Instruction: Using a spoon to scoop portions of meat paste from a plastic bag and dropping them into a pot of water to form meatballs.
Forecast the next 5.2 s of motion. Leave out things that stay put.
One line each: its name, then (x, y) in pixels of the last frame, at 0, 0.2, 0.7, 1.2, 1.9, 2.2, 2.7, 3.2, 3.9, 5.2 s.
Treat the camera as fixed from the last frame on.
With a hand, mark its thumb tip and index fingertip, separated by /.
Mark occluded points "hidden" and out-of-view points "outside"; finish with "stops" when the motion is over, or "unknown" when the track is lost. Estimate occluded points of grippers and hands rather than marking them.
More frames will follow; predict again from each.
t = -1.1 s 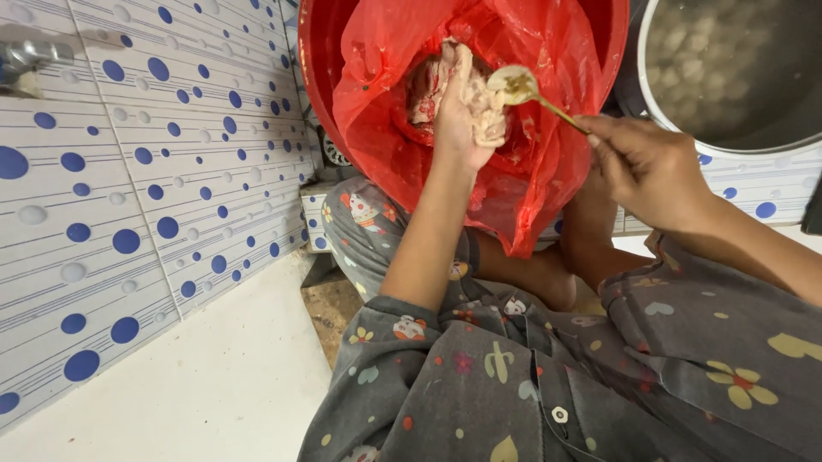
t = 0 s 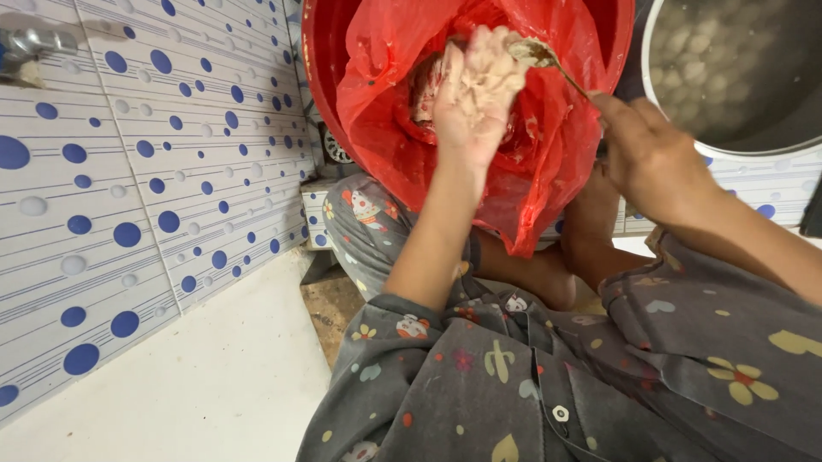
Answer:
gold metal spoon: (564, 73) (556, 94) (561, 80) (535, 125) (579, 69) (575, 79) (586, 76) (746, 30) hidden (529, 237)
handful of pale meat paste: (488, 80) (493, 81) (510, 86) (494, 105) (460, 95) (474, 98) (495, 110) (500, 131) (511, 128) (526, 110)
left hand: (454, 56)/(476, 34) (424, 68)/(493, 32) (439, 77)/(504, 41) (430, 72)/(502, 59) (437, 70)/(461, 71) (499, 95)/(492, 88) (498, 92)/(517, 111) (543, 144)/(523, 139) (554, 145)/(532, 120) (566, 110)/(554, 120)
right hand: (631, 129)/(600, 98) (603, 144)/(577, 116) (612, 133)/(590, 104) (587, 153)/(568, 135) (641, 108)/(621, 93) (634, 117)/(621, 100) (634, 118)/(623, 100) (753, 77)/(745, 70) (807, 105)/(769, 103) (642, 221)/(584, 223)

